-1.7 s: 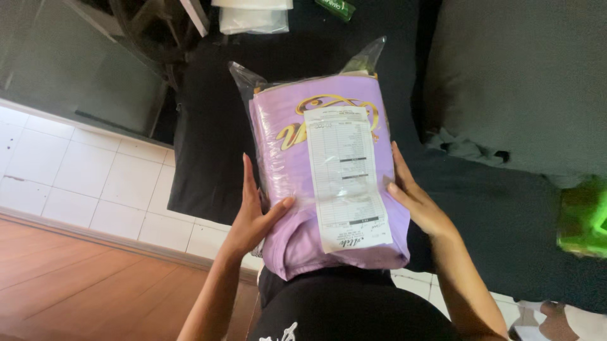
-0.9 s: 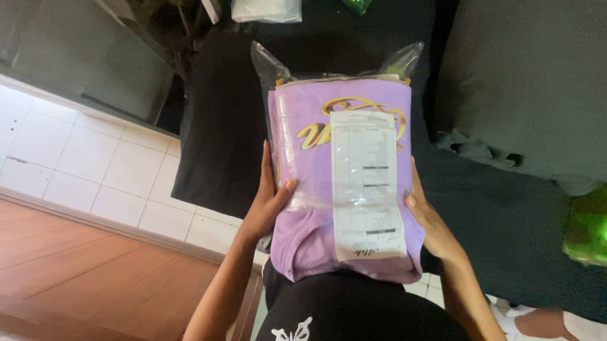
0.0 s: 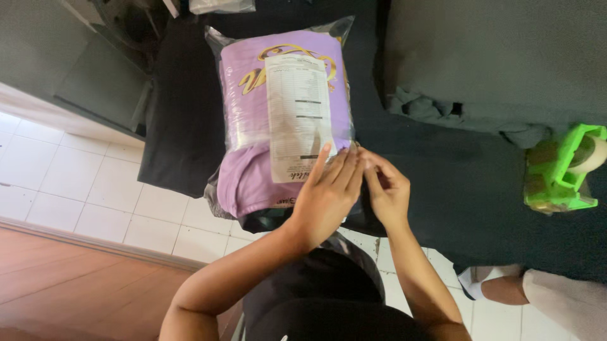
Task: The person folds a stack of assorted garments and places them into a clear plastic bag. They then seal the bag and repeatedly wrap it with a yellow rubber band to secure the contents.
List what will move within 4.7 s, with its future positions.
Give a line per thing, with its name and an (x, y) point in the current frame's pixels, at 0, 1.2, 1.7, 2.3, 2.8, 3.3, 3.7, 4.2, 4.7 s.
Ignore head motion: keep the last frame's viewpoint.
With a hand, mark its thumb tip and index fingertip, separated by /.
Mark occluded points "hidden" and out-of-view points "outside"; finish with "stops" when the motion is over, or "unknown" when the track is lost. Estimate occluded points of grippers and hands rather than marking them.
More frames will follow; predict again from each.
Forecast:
clear plastic bag of folded clothes with lilac shirt and receipt: (283, 123) (284, 121) (286, 126) (281, 124) (267, 125) (265, 122) (258, 130) stops
left hand: (359, 179)/(360, 153) (349, 194)/(354, 166) (335, 190)/(323, 168) (333, 178)/(314, 170) (290, 179)/(248, 163) (303, 174)/(267, 169) (284, 195)/(253, 184) (258, 194)/(218, 184) (246, 204)/(239, 186)
right hand: (365, 165)/(364, 152) (361, 158)/(360, 150) (344, 150)/(346, 138) (349, 177)/(344, 167) (283, 158)/(279, 148) (298, 165)/(288, 158) (267, 188)/(259, 173) (235, 170)/(235, 164) (235, 198)/(234, 193)

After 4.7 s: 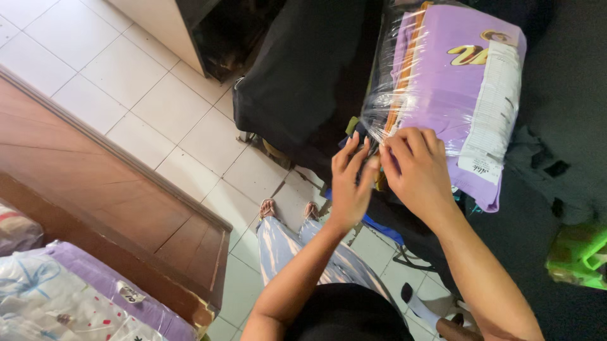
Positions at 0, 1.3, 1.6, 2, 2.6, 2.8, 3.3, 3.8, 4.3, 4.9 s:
clear plastic bag of folded clothes with lilac shirt and receipt: (446, 99) (454, 112) (458, 110) (478, 103) (493, 109) (494, 107) (477, 115) (490, 128) (477, 127) (466, 122)
left hand: (366, 163)/(366, 142) (383, 173)/(346, 146) (408, 177)/(374, 143) (450, 185)/(420, 160) (472, 196)/(447, 167) (463, 188)/(426, 171) (404, 180)/(389, 161) (465, 225)/(464, 174) (450, 204)/(470, 197) (437, 192)/(485, 186)
right hand: (383, 153)/(386, 148) (372, 150)/(374, 143) (385, 149)/(385, 139) (420, 153)/(424, 151) (434, 158)/(438, 150) (432, 161)/(430, 154) (415, 208)/(408, 189) (481, 220)/(567, 176) (459, 214)/(510, 186) (476, 199)/(504, 172)

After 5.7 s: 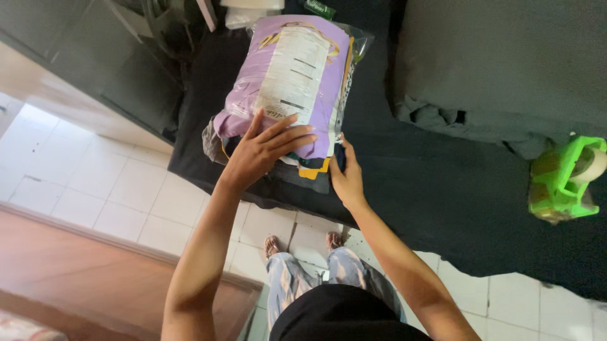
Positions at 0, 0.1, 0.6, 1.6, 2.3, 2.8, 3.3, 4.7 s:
clear plastic bag of folded clothes with lilac shirt and receipt: (286, 95) (283, 92) (280, 86) (283, 88) (279, 82) (269, 67) (271, 61) (287, 93)
left hand: (279, 150)/(312, 135) (267, 148)/(300, 134) (283, 168)/(285, 138) (304, 154)/(306, 145) (294, 156)/(312, 149) (288, 136)/(298, 126) (283, 126)/(289, 120) (388, 162)/(393, 147)
right hand: (332, 157)/(340, 136) (322, 155)/(332, 137) (321, 150)/(326, 144) (327, 157)/(324, 149) (327, 148)/(324, 137) (306, 135)/(311, 134) (308, 127)/(311, 119) (400, 123)/(428, 100)

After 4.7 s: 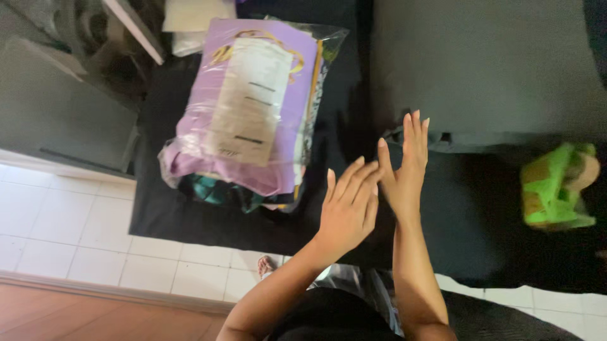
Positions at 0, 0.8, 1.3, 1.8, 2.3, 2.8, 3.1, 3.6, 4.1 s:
left hand: (374, 191)/(377, 173) (519, 76)/(516, 48) (524, 82)/(517, 54) (517, 87)/(512, 60) (517, 87)/(513, 60) (519, 86)/(514, 59) (522, 86)/(518, 60) (482, 135)/(479, 107) (388, 164)/(382, 133)
right hand: (381, 144)/(408, 116) (519, 72)/(542, 49) (526, 81)/(533, 59) (521, 84)/(530, 61) (524, 83)/(530, 62) (522, 82)/(530, 61) (519, 84)/(527, 61) (488, 132)/(496, 101) (393, 159)/(390, 128)

